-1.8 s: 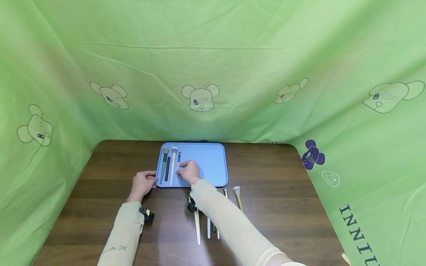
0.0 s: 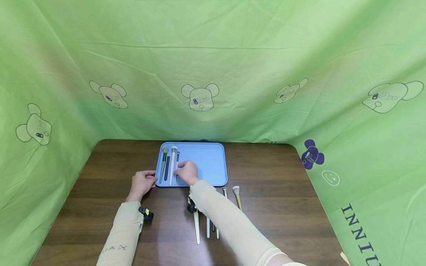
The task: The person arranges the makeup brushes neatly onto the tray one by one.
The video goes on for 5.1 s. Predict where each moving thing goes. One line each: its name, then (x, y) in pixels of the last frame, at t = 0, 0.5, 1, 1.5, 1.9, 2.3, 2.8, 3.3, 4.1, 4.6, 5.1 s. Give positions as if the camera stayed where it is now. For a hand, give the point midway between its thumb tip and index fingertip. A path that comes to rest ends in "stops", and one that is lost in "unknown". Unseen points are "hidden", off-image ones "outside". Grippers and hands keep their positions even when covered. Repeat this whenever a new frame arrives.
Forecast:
gold-handled makeup brush: (240, 205) (240, 205) (240, 205) (240, 205) (240, 205) (240, 205) (240, 205) (240, 205) (246, 213) stops
right hand: (179, 170) (180, 167) (189, 163) (203, 159) (215, 160) (225, 161) (238, 171) (246, 188) (247, 215) stops

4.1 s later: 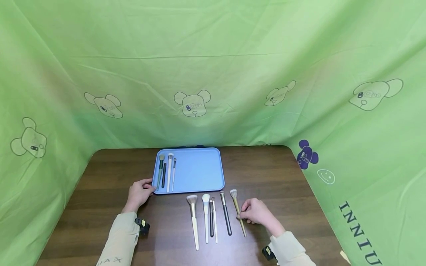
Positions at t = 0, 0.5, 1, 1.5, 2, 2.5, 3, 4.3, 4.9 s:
gold-handled makeup brush: (239, 212) (238, 212) (237, 212) (239, 206) (239, 202) (235, 195) (229, 190) (203, 176) (191, 167)
right hand: (244, 218) (243, 219) (243, 218) (245, 211) (242, 205) (240, 199) (233, 193) (206, 178) (194, 169)

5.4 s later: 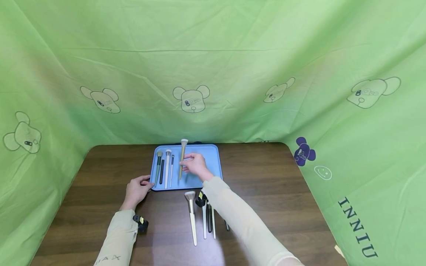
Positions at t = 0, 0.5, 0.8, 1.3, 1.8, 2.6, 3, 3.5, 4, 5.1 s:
gold-handled makeup brush: (182, 159) (180, 163) (178, 165) (177, 169) stops
right hand: (184, 162) (182, 164) (181, 167) (179, 172) (179, 173) (180, 173) (183, 165) (188, 157) (195, 154) (226, 157)

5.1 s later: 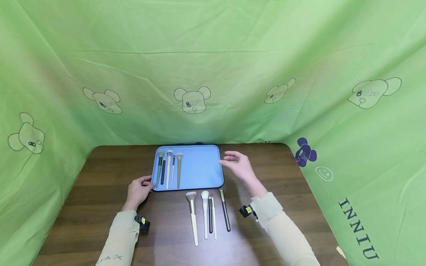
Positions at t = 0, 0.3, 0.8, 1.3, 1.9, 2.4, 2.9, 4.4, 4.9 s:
black-handled brush with silver ferrule: (225, 210) (225, 210) (225, 210) (225, 210) (225, 209) (226, 209) (226, 209) (226, 202) (225, 196)
right hand: (226, 158) (229, 166) (234, 184) (230, 200) (227, 206) (227, 206) (227, 206) (232, 200) (230, 195)

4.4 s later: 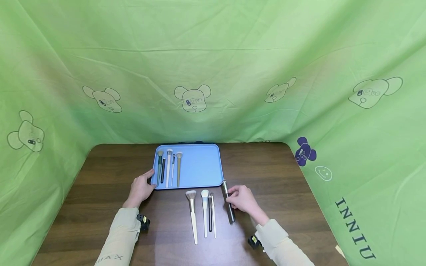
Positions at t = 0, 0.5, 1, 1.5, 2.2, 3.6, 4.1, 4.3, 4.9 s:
black-handled brush with silver ferrule: (228, 202) (227, 196) (225, 190) (222, 184) (214, 178) (201, 169) (196, 166) (193, 165) (189, 167)
right hand: (231, 199) (230, 194) (229, 188) (225, 181) (217, 176) (204, 167) (199, 164) (196, 164) (191, 166)

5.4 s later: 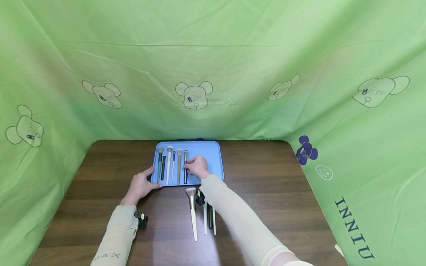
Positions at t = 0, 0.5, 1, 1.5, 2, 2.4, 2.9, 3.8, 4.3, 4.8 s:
right hand: (188, 166) (188, 167) (188, 167) (190, 164) (196, 159) (202, 161) (214, 165) (220, 201) (217, 215) (217, 216)

